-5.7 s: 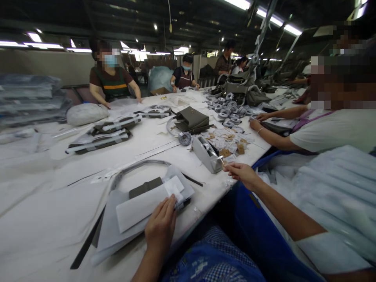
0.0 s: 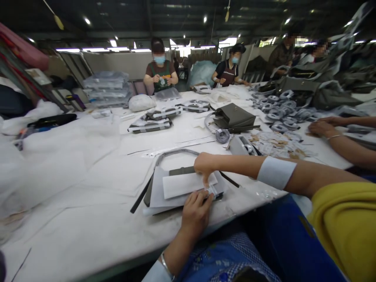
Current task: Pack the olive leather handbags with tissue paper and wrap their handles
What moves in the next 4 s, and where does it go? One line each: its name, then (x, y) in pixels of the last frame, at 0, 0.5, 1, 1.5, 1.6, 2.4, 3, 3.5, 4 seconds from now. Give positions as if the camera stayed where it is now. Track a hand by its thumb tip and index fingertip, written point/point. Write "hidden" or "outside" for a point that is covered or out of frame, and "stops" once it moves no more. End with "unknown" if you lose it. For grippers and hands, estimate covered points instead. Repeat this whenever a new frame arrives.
olive handbag wrapped in tissue: (182, 186) (185, 186) (182, 185) (185, 185) (182, 181) (174, 177) (171, 165) (181, 159) (196, 167)
narrow tissue paper strip: hidden hidden hidden hidden hidden hidden hidden (212, 216) (207, 232)
left hand: (207, 205)/(214, 195) (206, 206)/(215, 195) (206, 205)/(215, 195) (178, 198)/(185, 186) (174, 196)/(182, 185) (169, 196)/(168, 181) (160, 187)/(157, 171) (167, 181)/(168, 163) (183, 184)/(192, 169)
right hand: (206, 186)/(205, 175) (199, 163)/(197, 157) (201, 173)/(196, 167) (209, 195)/(197, 186) (213, 190)/(198, 183) (192, 196)/(191, 182) (221, 157)/(222, 156) (203, 197)/(201, 186) (192, 206)/(186, 197)

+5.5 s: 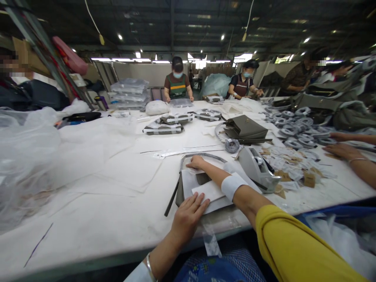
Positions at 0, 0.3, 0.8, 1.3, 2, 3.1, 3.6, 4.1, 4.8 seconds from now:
olive handbag wrapped in tissue: (209, 190) (210, 188) (218, 193) (221, 193) (217, 189) hidden (215, 191) stops
narrow tissue paper strip: (210, 237) (210, 237) (198, 192) (200, 192) (208, 221) (193, 189) (210, 236) (215, 240) (204, 202)
left hand: (198, 209)/(208, 201) (197, 210)/(208, 201) (203, 208)/(208, 200) (198, 208)/(202, 195) (193, 210)/(207, 199) unknown
right hand: (186, 164)/(189, 165) (188, 160)/(188, 162) (204, 197)/(197, 198) (213, 207)/(204, 205) (220, 209)/(211, 204) (193, 181)/(184, 174) (220, 243)/(209, 230) (224, 247)/(211, 246) (209, 200)/(204, 201)

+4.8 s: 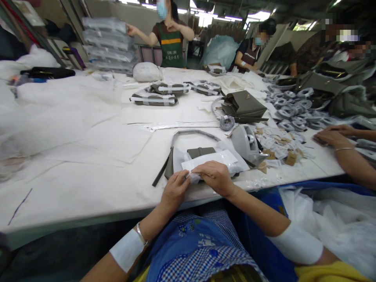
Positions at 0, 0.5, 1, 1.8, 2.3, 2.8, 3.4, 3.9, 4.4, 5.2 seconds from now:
narrow tissue paper strip: (192, 174) (190, 170) (192, 177) (199, 204) (200, 205) (199, 206) (200, 209) (202, 208) (194, 176) (190, 170)
left hand: (186, 182)/(193, 177) (184, 180)/(189, 175) (184, 181)/(191, 176) (185, 182)/(193, 177) (183, 182)/(193, 175) (194, 182)/(194, 175) (193, 183)/(195, 175) (194, 182)/(196, 176) (190, 180)/(192, 177) (190, 181)/(195, 172)
right hand: (197, 172)/(192, 173) (188, 168)/(190, 165) (206, 190)/(203, 193) (199, 180)/(193, 177) (200, 184)/(197, 184) (201, 186)/(196, 183) (207, 208)/(196, 204) (207, 206)/(198, 206) (193, 171)/(193, 171) (189, 163)/(192, 161)

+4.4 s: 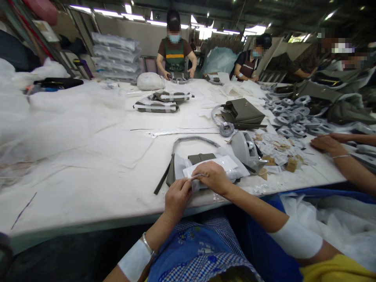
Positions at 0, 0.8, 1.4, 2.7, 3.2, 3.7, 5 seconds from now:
piece of clear tape: hidden hidden hidden (267, 175) (231, 183) (189, 172) (189, 173)
left hand: (190, 186)/(192, 183) (190, 187)/(195, 177) (192, 187)/(194, 174) (192, 188)/(193, 176) (191, 187)/(192, 175) (190, 188)/(189, 175) (190, 188)/(196, 179)
right hand: (193, 176)/(193, 177) (189, 168)/(192, 166) (260, 148)/(259, 152) (272, 178)/(269, 177) (229, 187)/(230, 183) (193, 179)/(195, 174) (186, 170)/(181, 154)

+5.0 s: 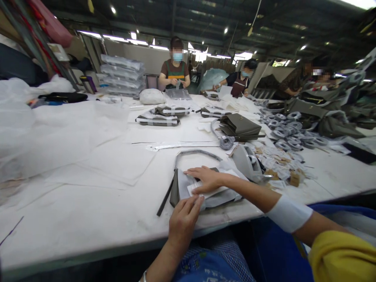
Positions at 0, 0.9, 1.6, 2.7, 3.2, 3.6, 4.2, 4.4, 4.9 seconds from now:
olive handbag wrapped in tissue: (206, 188) (214, 191) (208, 182) (199, 185) stops
brown hang tag with string: hidden hidden hidden (317, 142) (269, 177) (233, 178) (238, 183) (255, 189) (249, 187)
left hand: (196, 208)/(203, 198) (177, 180)/(174, 172) (181, 166)/(180, 153) (243, 151)/(242, 132) (283, 158)/(276, 148) (264, 149)/(262, 141) (259, 184)/(272, 178) (270, 198)/(264, 182) (253, 185)/(250, 186)
right hand: (191, 187)/(184, 169) (238, 183)/(237, 173) (233, 172)/(231, 163) (299, 136)/(294, 137) (275, 149)/(268, 149) (273, 172)/(268, 176) (265, 169)/(253, 170) (266, 168)/(261, 172) (262, 171)/(257, 172)

